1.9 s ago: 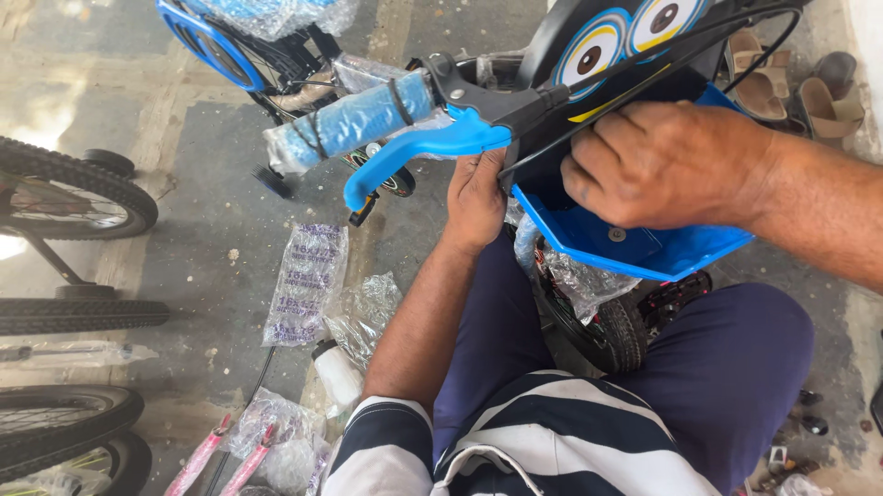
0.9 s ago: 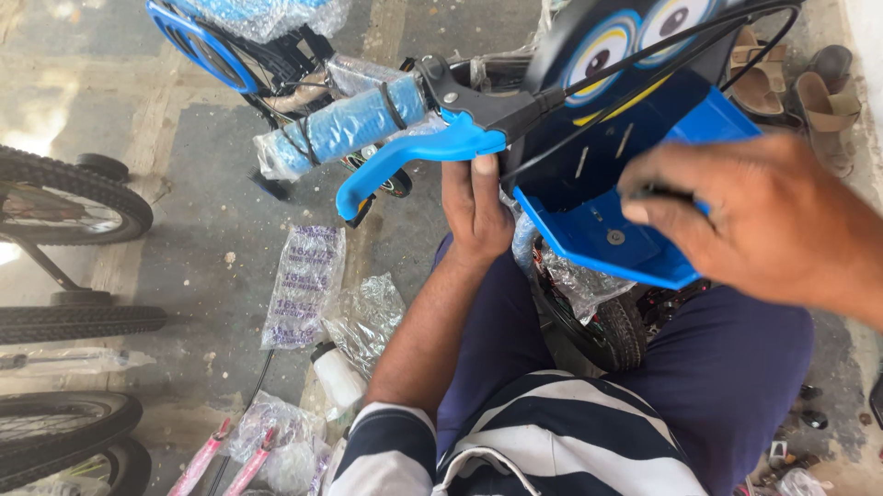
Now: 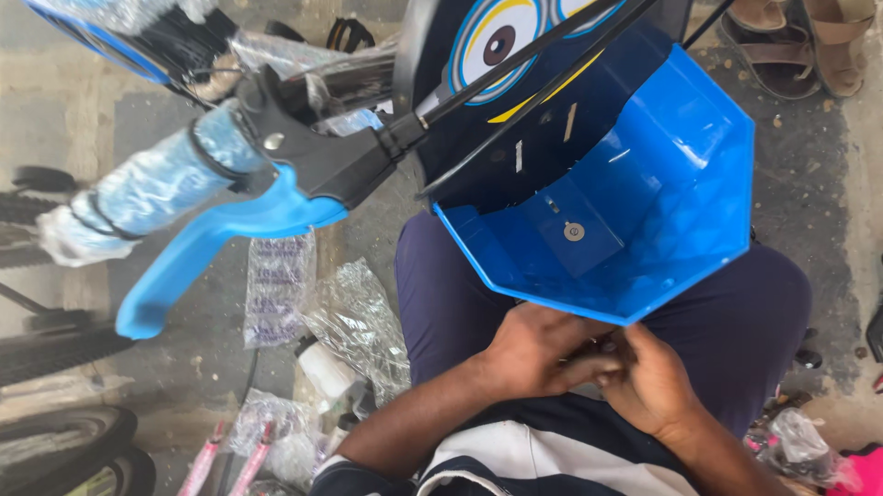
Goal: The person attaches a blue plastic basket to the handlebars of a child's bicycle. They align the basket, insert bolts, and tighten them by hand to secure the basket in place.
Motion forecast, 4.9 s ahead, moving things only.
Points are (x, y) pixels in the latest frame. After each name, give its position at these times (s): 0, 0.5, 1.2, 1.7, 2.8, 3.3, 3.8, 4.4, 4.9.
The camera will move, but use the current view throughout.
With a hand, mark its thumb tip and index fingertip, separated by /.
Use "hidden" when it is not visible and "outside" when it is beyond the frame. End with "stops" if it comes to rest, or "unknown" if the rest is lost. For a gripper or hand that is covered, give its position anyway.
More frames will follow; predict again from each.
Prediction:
left hand: (602, 352)/(599, 321) (562, 262)/(571, 239) (565, 236)/(583, 248) (579, 223)/(592, 270) (567, 220)/(584, 220) (557, 218)/(578, 213) (560, 206)/(578, 208) (568, 213)/(594, 210) (567, 205)/(573, 215)
right hand: (632, 319)/(597, 325) (670, 244)/(658, 221) (601, 225)/(605, 229) (590, 221)/(596, 227) (589, 213)/(596, 222) (591, 216)/(589, 223) (592, 208)/(603, 213) (597, 203)/(606, 211) (599, 206)/(619, 210)

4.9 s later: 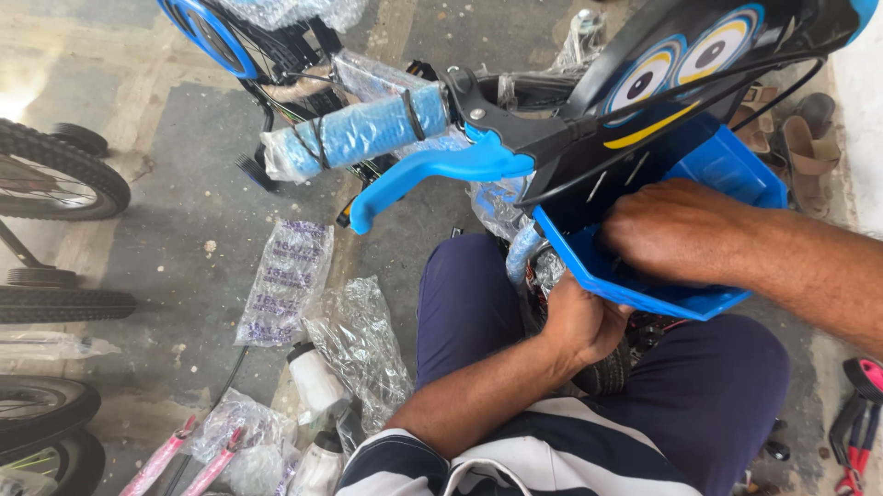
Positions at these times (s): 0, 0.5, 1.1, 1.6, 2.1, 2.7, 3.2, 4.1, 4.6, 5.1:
blue plastic basket with black cartoon-face back: (660, 165) (660, 165) (660, 165) (660, 165) (660, 165) (660, 165) (660, 165) (692, 191) stops
left hand: (599, 251)/(605, 258) (608, 262)/(614, 266) (608, 278)/(615, 278) (613, 290)/(618, 279) (612, 284)/(614, 281) (547, 207)/(529, 174) (553, 184)/(532, 151) (576, 129)/(571, 107) (601, 131)/(597, 103) (604, 107)/(603, 99)
right hand: (631, 253)/(645, 260) (634, 251)/(629, 247) (632, 245)/(638, 248) (652, 256)/(636, 245) (653, 266)/(636, 244) (716, 223)/(695, 211) (681, 269)/(680, 261) (624, 316)/(668, 297) (629, 337)/(663, 312) (763, 142)/(756, 171)

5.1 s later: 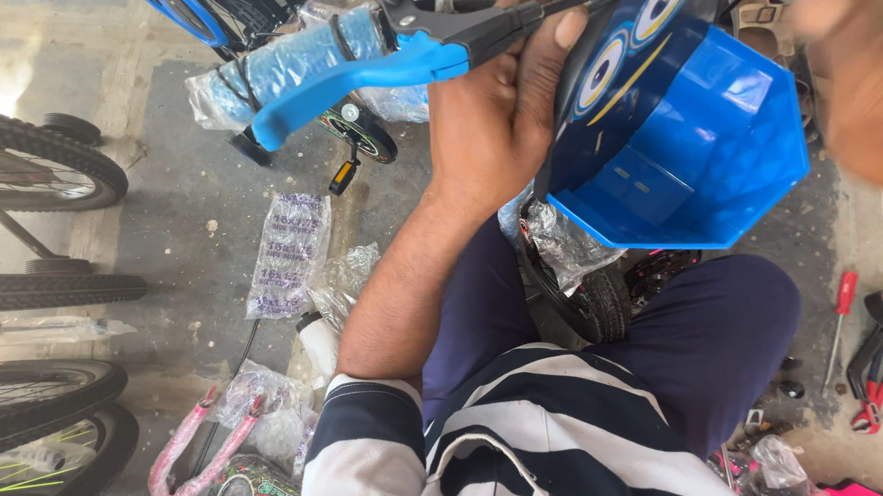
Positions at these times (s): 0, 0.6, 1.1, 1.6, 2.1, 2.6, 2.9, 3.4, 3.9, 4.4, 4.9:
blue plastic basket with black cartoon-face back: (669, 124) (667, 139) (673, 132) (655, 136) (666, 146) (695, 134) (685, 134) (687, 126) (678, 136) (670, 134) (664, 133)
left hand: (569, 33)/(572, 26) (590, 50)/(601, 35) (590, 98)/(546, 48) (552, 43)/(518, 20) (563, 93)/(525, 61) (607, 118)/(589, 52) (592, 93)/(562, 95) (610, 115)/(565, 106) (568, 134)/(526, 129) (551, 117)/(567, 96) (525, 157)/(541, 106)
right hand: (759, 62)/(754, 97) outside/(777, 11) outside/(808, 24) outside/(839, 23) outside/(846, 2) outside/(811, 25) (827, 5)/(801, 32) (810, 30)/(768, 48) (734, 23)/(720, 5) (749, 26)/(743, 15) (730, 23)/(739, 17)

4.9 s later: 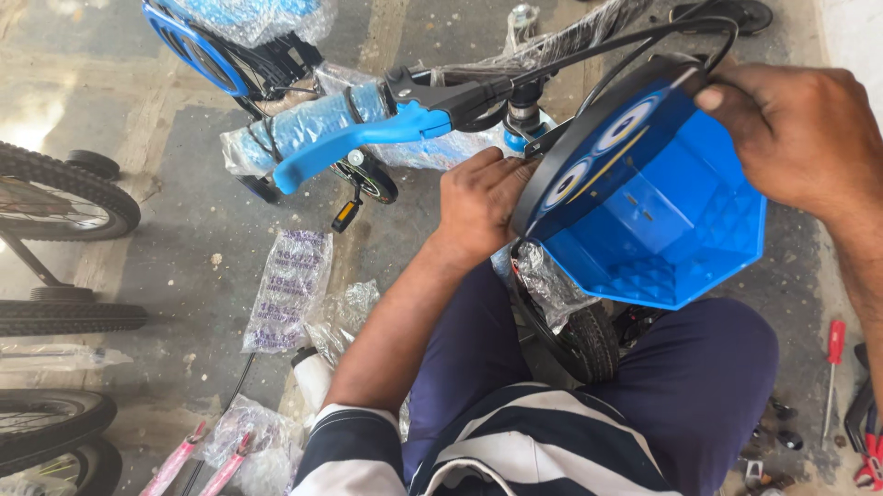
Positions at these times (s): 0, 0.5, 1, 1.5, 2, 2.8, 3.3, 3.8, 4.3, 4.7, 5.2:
blue plastic basket with black cartoon-face back: (646, 186) (644, 189) (647, 195) (656, 196) (672, 196) (685, 214) (671, 211) (651, 196) (641, 177) (638, 174) (600, 172)
left hand: (522, 202)/(536, 158) (527, 180)/(545, 144) (544, 177)/(556, 133) (538, 162)/(526, 142) (546, 143)/(531, 122) (573, 189)/(587, 149) (632, 113)/(629, 117) (542, 110)/(513, 107) (557, 184)/(518, 196) (555, 152)/(512, 152) (540, 186)/(517, 167)
right hand: (700, 94)/(708, 89) (698, 98)/(707, 88) (699, 108)/(712, 103) (724, 113)/(718, 112) (743, 118)/(721, 142) (755, 145)/(750, 151) (748, 137)/(743, 136) (723, 132)/(721, 130) (713, 97)/(722, 84) (706, 94)/(721, 122) (654, 110)/(665, 128)

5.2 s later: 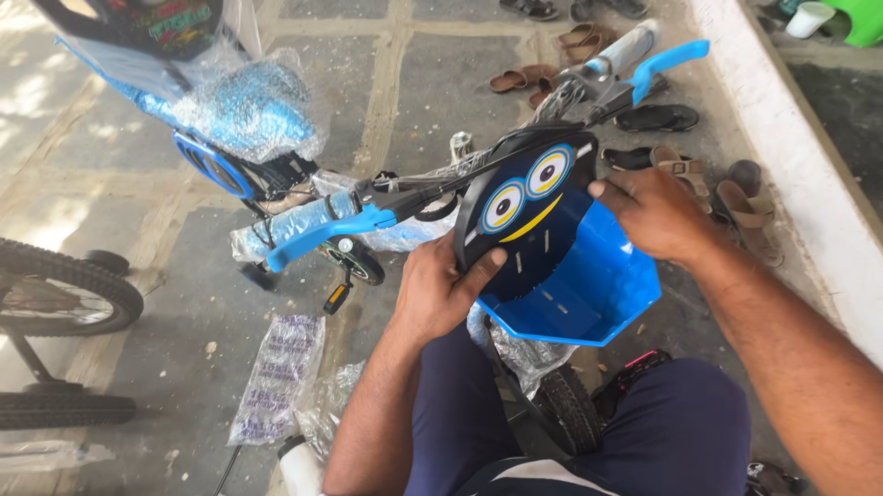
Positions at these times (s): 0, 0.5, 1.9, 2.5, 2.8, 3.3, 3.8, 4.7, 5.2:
blue plastic basket with black cartoon-face back: (555, 241) (544, 248) (553, 228) (540, 226) (541, 235) (533, 238) (540, 241) (548, 249) (553, 261)
left hand: (501, 255)/(483, 240) (494, 259)/(484, 254) (501, 233)/(492, 246) (491, 237)/(488, 242) (485, 240)/(482, 251) (489, 262)/(489, 259) (480, 248)/(483, 246) (491, 253)/(490, 247) (481, 276)/(472, 241)
right hand: (594, 190)/(608, 203) (644, 103)/(617, 141) (595, 197)/(607, 216) (601, 147)/(597, 171) (591, 177)/(566, 166) (582, 180)/(567, 173) (606, 184)/(605, 200) (630, 186)/(624, 185) (675, 365)/(659, 360)

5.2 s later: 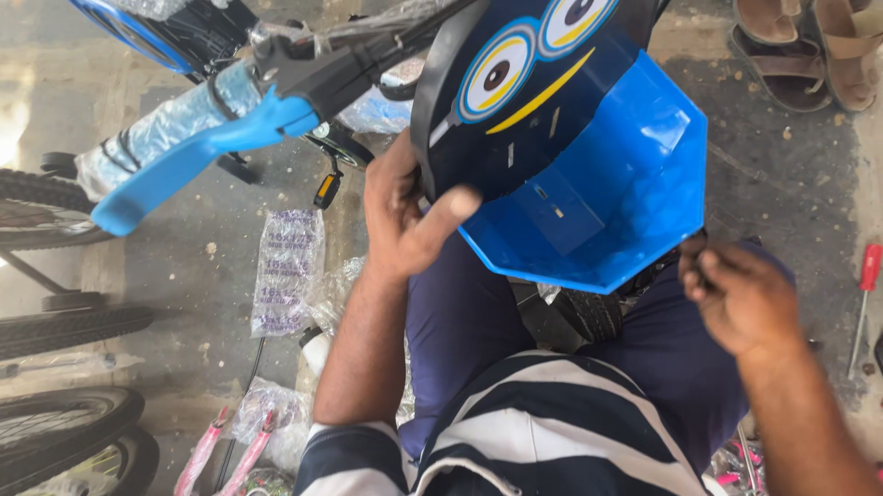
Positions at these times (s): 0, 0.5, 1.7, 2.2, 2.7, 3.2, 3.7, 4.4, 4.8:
blue plastic basket with black cartoon-face back: (566, 145) (573, 199) stops
small metal washer: hidden hidden (581, 316) (575, 317) (571, 316) (567, 321) (537, 308) hidden hidden
left hand: (460, 188)/(448, 133) (494, 314)/(496, 308) (551, 323)/(547, 299) (553, 319)/(558, 302) (541, 309)/(547, 303) (554, 330)/(560, 315) (534, 307)/(529, 306) (554, 319)/(545, 316) (554, 322)/(548, 317)
right hand: (709, 255)/(690, 250) (616, 323)/(607, 321) (615, 296)/(570, 301) (584, 319)/(567, 301) (590, 319)/(564, 301) (577, 319)/(560, 303) (578, 322)/(563, 317) (565, 329)/(562, 321) (562, 326)/(563, 311)

